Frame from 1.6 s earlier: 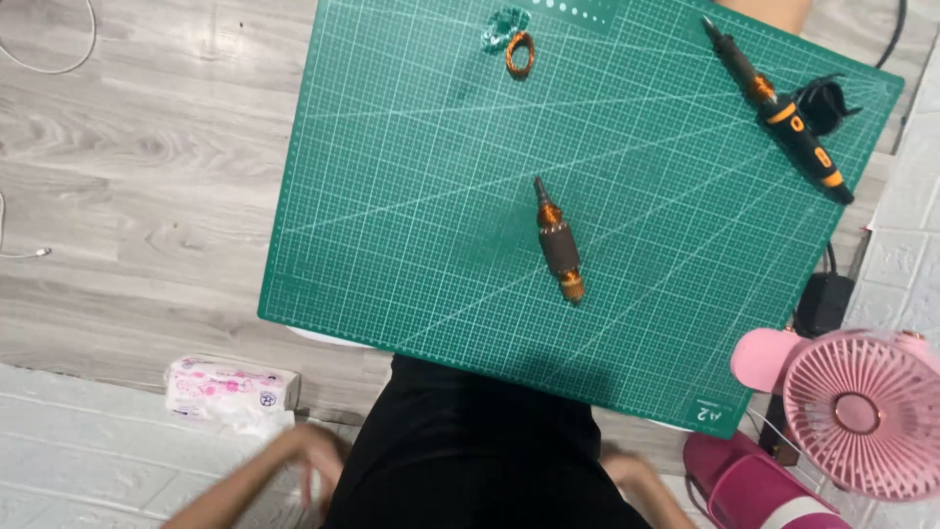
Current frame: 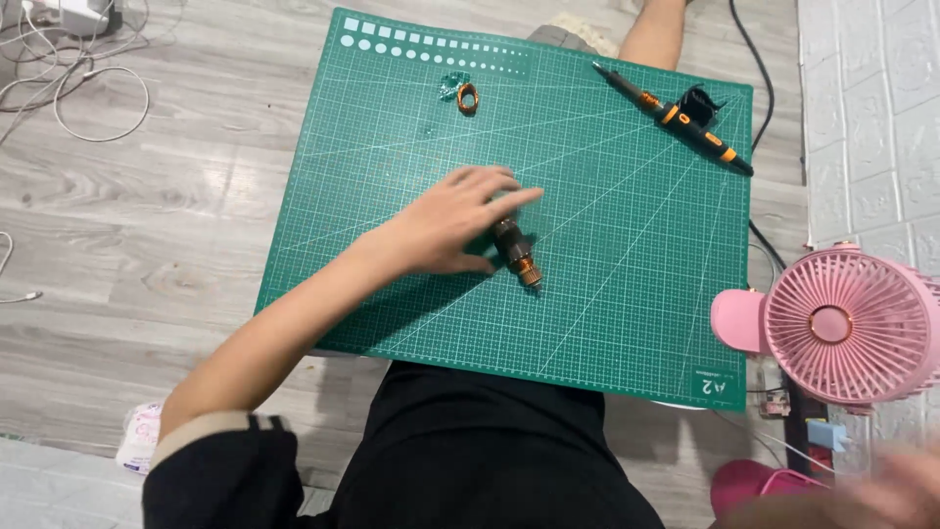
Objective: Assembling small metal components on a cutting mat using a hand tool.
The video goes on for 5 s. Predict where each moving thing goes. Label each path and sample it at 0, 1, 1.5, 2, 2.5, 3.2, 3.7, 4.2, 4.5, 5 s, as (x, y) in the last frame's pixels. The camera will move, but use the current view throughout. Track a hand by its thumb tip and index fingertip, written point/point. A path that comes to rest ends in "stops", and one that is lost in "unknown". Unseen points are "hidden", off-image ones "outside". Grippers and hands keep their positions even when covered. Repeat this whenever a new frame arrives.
copper-wound motor armature: (511, 244) (524, 229) (533, 235) (536, 231) (545, 224) (543, 225) (535, 229) (536, 228) (539, 236) (541, 243)
left hand: (481, 264)/(538, 190) (533, 258)/(532, 222) (540, 256)/(536, 222) (530, 249)/(538, 219) (545, 238)/(545, 197) (543, 202)/(566, 183) (549, 192)/(567, 202) (543, 186)/(554, 200) (553, 204)/(545, 209) (554, 212)/(558, 215)

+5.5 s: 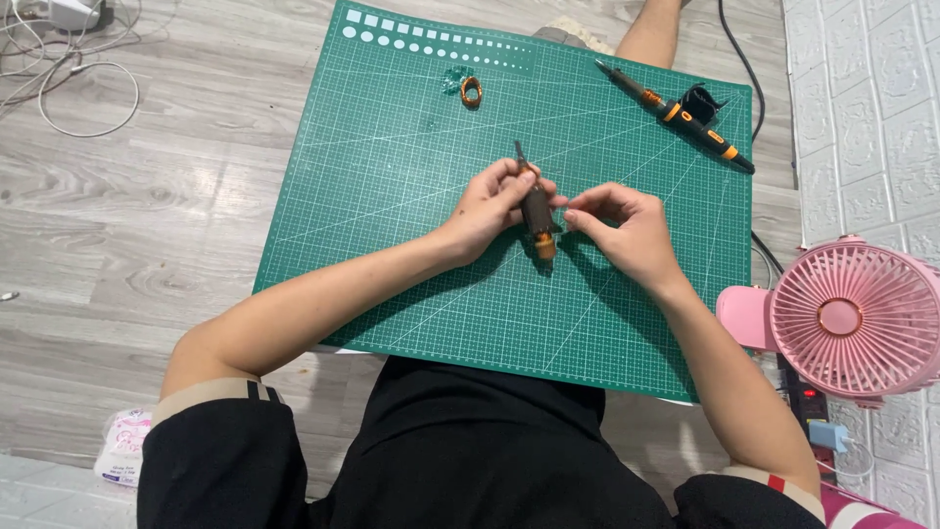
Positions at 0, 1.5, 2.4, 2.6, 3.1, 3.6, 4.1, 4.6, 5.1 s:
copper-wound motor armature: (536, 210) (521, 190) (522, 194) (521, 195) (527, 199) stops
left hand: (529, 175)/(538, 173) (497, 163)/(500, 159) (501, 163)/(506, 158) (501, 165)/(505, 159) (507, 167)/(511, 159) stops
right hand: (567, 217)/(571, 201) (559, 243)/(566, 211) (567, 225)/(562, 231) (566, 230)/(571, 234) (594, 201)/(593, 212) (569, 213)/(565, 214) (556, 236)/(559, 227) (565, 244)/(565, 228) (562, 244)/(560, 217)

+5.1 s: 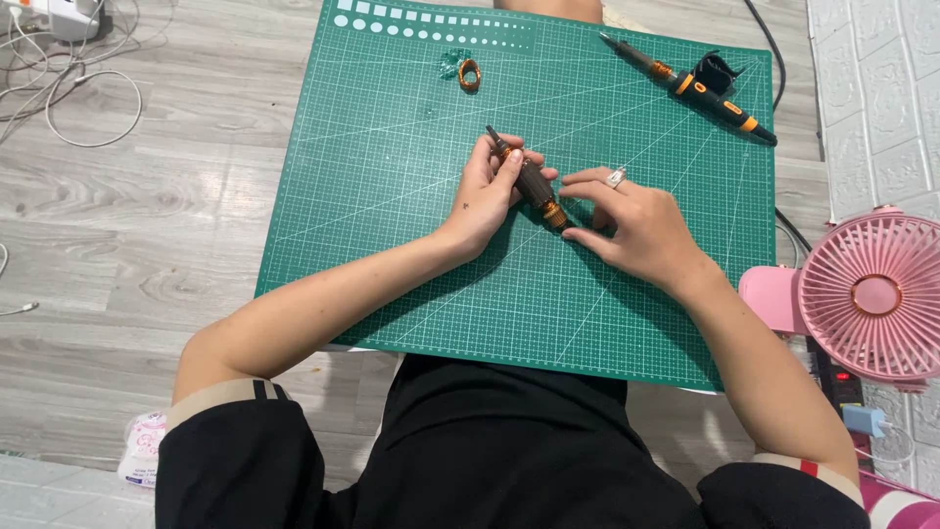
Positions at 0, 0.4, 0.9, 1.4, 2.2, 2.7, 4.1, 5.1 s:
copper-wound motor armature: (533, 184) (533, 185) (526, 180) (531, 186) (532, 185) (525, 183) (547, 208) (566, 219)
left hand: (510, 153)/(517, 142) (513, 152)/(519, 142) (502, 147)/(507, 139) (510, 151)/(517, 141) (511, 150)/(514, 140) (503, 150)/(504, 138) (548, 175)/(561, 149) (581, 229)/(597, 195)
right hand: (568, 229)/(565, 201) (568, 230)/(567, 208) (571, 224)/(569, 227) (625, 188)/(617, 186) (578, 207)/(573, 213) (630, 186)/(618, 194) (580, 209)/(581, 190) (629, 194)/(686, 141)

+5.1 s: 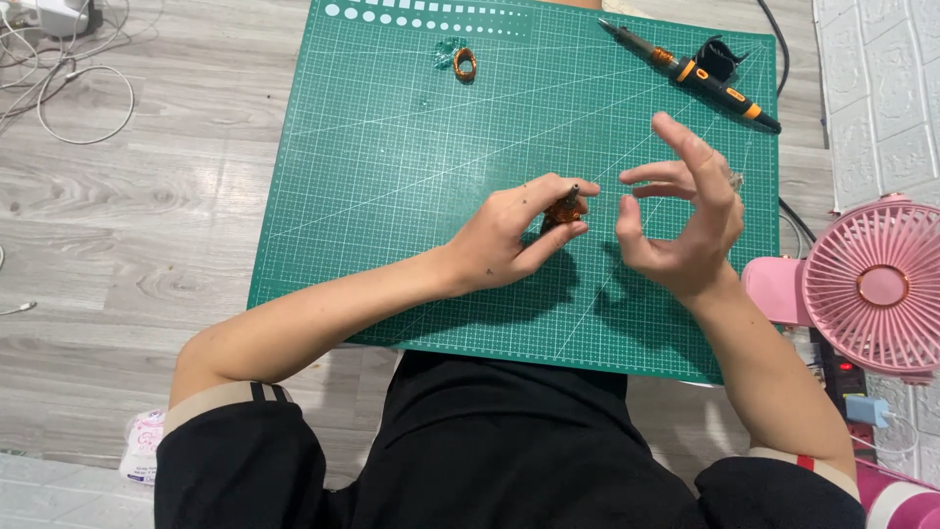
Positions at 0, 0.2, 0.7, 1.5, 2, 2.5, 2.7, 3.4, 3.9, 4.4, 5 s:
copper-wound motor armature: (564, 212) (563, 207) (557, 209) (528, 174) (528, 174) (531, 181) (531, 181) (543, 209) (537, 201) (529, 185) (526, 182)
left hand: (579, 222)/(595, 187) (577, 216)/(592, 190) (564, 198)/(586, 162) (504, 135)/(523, 141) (505, 137)/(522, 138) (517, 142)/(533, 143) (517, 143)/(533, 144) (549, 173)/(562, 180) (535, 158)/(551, 167) (515, 142)/(534, 150) (509, 138)/(526, 141)
right hand: (629, 185)/(688, 129) (633, 171)/(680, 109) (624, 173)/(671, 101) (577, 201)/(578, 209) (582, 214)/(578, 221) (643, 167)/(645, 169) (643, 175)/(648, 177) (620, 167)/(656, 96) (598, 189)/(600, 170) (574, 207)/(576, 215) (613, 171)/(605, 182)

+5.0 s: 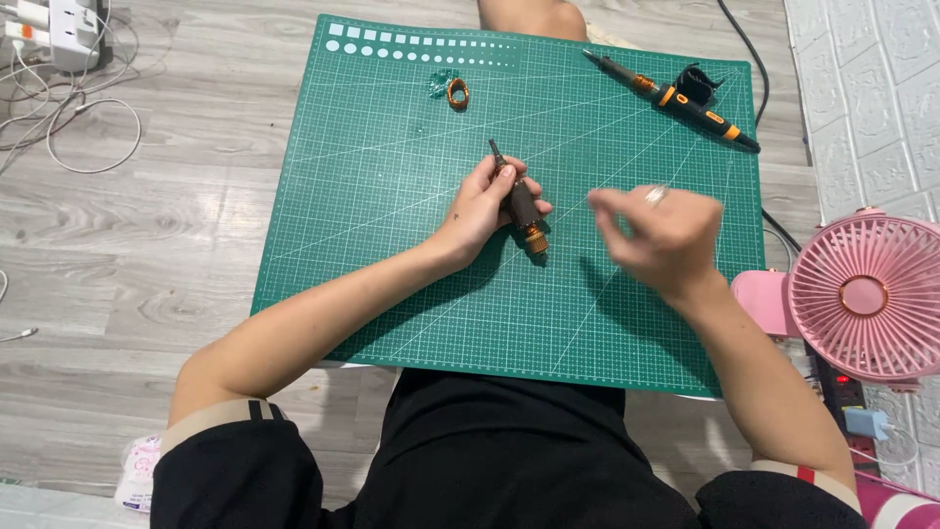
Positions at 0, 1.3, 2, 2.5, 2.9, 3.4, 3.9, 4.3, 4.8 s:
copper-wound motor armature: (521, 206) (517, 200) (507, 206) (485, 176) (495, 169) (519, 186) (539, 215) (541, 220) (555, 256)
left hand: (504, 165)/(521, 167) (496, 164)/(513, 163) (494, 164)/(518, 162) (481, 164)/(500, 147) (491, 155)/(511, 139) (527, 187)/(544, 175) (551, 223)/(568, 201) (557, 231)/(562, 205) (571, 270)/(578, 241)
right hand: (601, 195)/(594, 204) (552, 254)/(558, 258) (598, 208)/(601, 220) (627, 198)/(631, 199) (644, 179)/(673, 146) (610, 185)/(614, 189) (573, 215)/(570, 213) (593, 201)/(590, 195) (596, 204)/(597, 206)

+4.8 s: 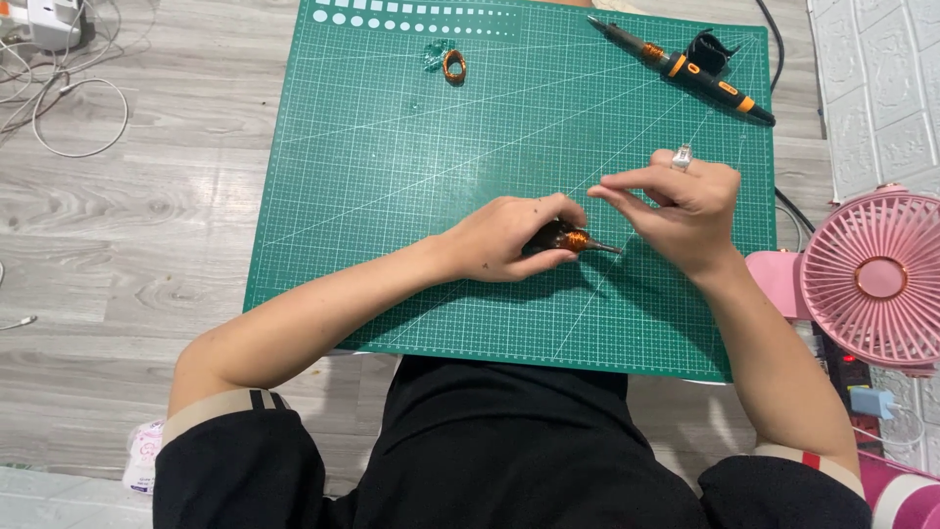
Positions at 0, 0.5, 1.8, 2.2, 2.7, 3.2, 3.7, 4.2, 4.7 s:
copper-wound motor armature: (555, 237) (548, 231) (548, 236) (551, 233) (537, 187) (534, 189) (542, 213) (550, 223) (543, 202)
left hand: (573, 251)/(580, 220) (571, 247)/(572, 219) (564, 258)/(580, 220) (568, 256)/(582, 222) (568, 201)/(564, 170) (563, 198)/(563, 170) (574, 229)/(575, 206) (576, 242)/(583, 199) (573, 213)/(571, 192)
right hand: (599, 179)/(600, 181) (596, 201)/(588, 207) (589, 187)/(594, 196) (592, 195)/(596, 201) (584, 203)/(586, 205) (593, 177)/(587, 184) (588, 181)/(587, 183) (594, 183)/(620, 187) (593, 194)/(614, 198)

